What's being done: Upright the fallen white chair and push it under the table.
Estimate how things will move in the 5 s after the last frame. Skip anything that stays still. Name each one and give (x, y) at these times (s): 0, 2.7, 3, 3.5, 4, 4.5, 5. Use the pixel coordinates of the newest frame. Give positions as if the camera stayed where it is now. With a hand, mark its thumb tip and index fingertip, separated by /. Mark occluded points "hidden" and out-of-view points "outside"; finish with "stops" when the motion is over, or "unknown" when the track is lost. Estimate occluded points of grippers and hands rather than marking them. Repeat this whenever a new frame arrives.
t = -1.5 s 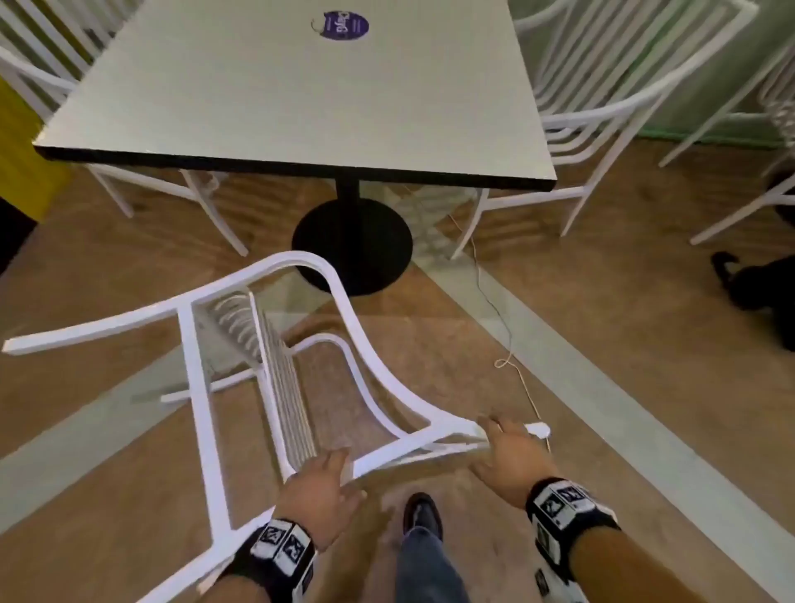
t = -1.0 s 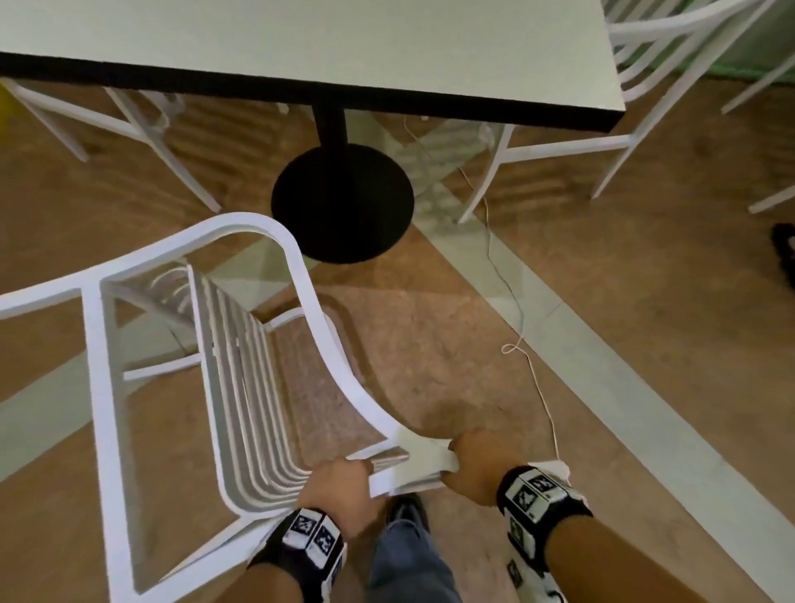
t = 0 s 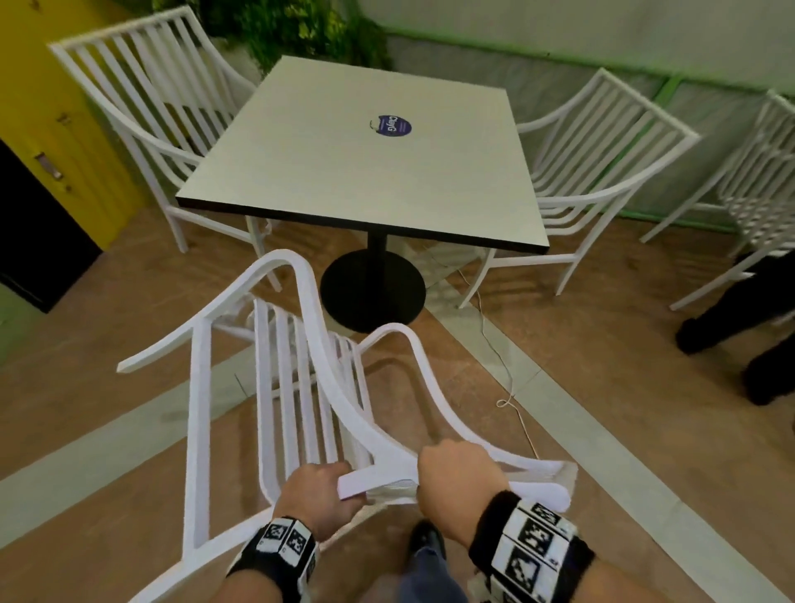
white slatted armchair: (317, 423) (343, 437) (339, 446) (360, 449) (346, 449) (331, 409) (337, 342)
left hand: (366, 497)/(351, 488) (219, 524)/(227, 519) outside (345, 557)/(314, 527) (291, 541)/(278, 481) (268, 442)/(263, 400) (287, 377)/(262, 376)
right hand: (436, 475)/(442, 493) (276, 541)/(293, 524) (298, 589)/(318, 513) (426, 554)/(474, 538) (368, 545)/(402, 511) (345, 478)/(382, 423) (353, 387)/(401, 402)

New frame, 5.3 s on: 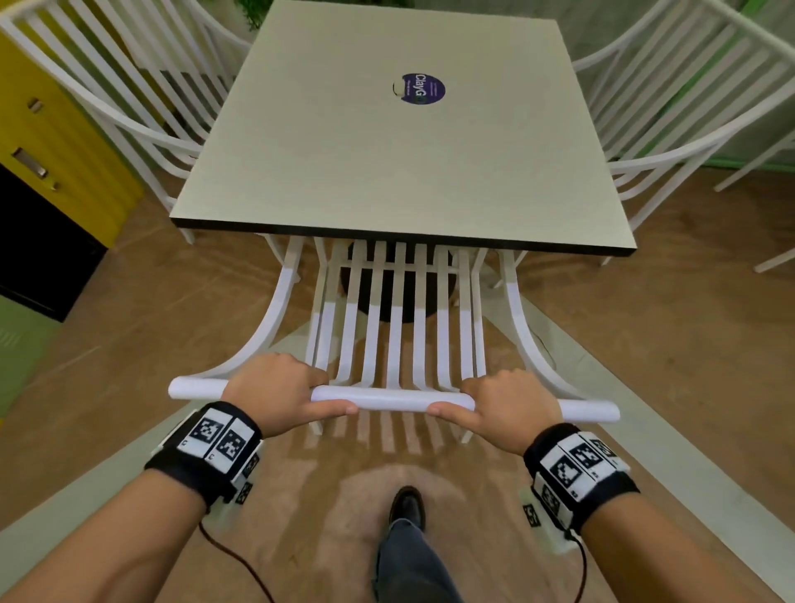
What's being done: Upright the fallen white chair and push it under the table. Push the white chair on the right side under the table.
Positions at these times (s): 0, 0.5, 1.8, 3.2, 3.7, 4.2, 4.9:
white slatted armchair: (395, 346) (395, 344) (393, 329) (482, 269) stops
left hand: (352, 410)/(307, 401) (355, 373)/(314, 366) (295, 367)/(252, 370) unknown
right hand: (435, 410)/(480, 413) (430, 372)/(472, 379) (449, 376)/(487, 383) unknown

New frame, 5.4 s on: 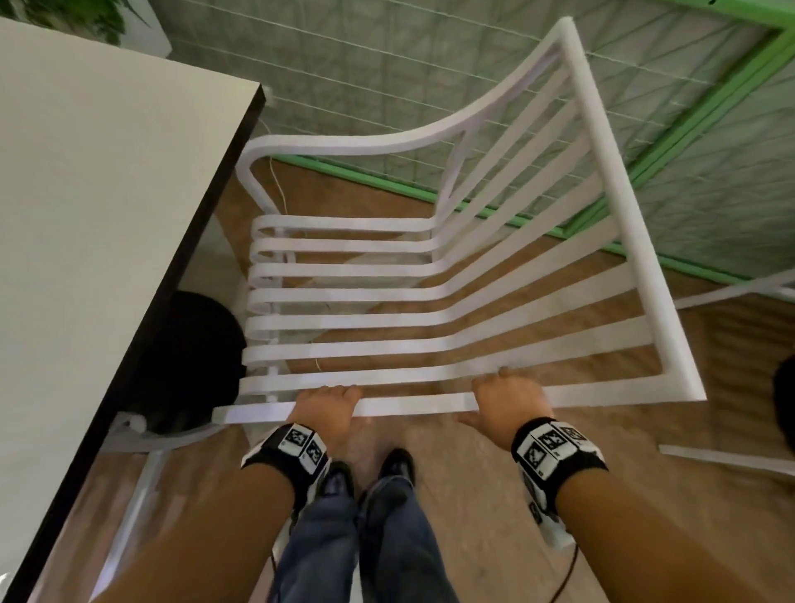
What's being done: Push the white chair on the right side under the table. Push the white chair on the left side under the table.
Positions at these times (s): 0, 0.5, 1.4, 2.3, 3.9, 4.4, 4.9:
white slatted armchair: (422, 305) (406, 309) (393, 323) (389, 335) (314, 424) (314, 424) hidden
left hand: (369, 415)/(355, 390) (339, 415)/(330, 396) (338, 456)/(333, 403) (375, 470)/(367, 435) outside unknown
right hand: (454, 411)/(480, 387) (421, 418)/(448, 407) (420, 428)/(450, 395) (535, 414)/(553, 416) outside unknown

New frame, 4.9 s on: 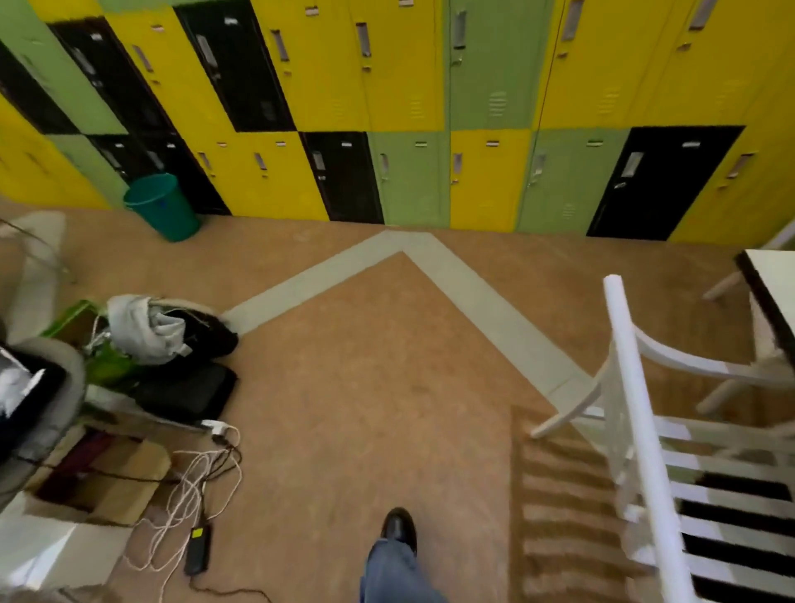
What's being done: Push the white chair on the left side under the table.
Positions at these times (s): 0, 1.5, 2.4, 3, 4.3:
white slatted armchair: (764, 249) (764, 249) outside outside outside

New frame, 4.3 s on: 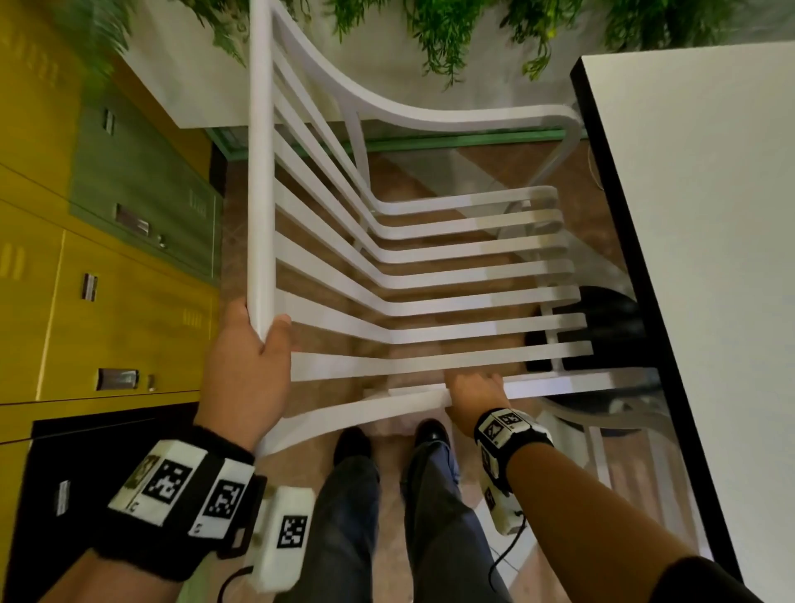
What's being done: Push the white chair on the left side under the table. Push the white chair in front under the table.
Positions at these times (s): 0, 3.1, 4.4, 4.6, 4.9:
white slatted armchair: (609, 441) (609, 441) (696, 521) stops

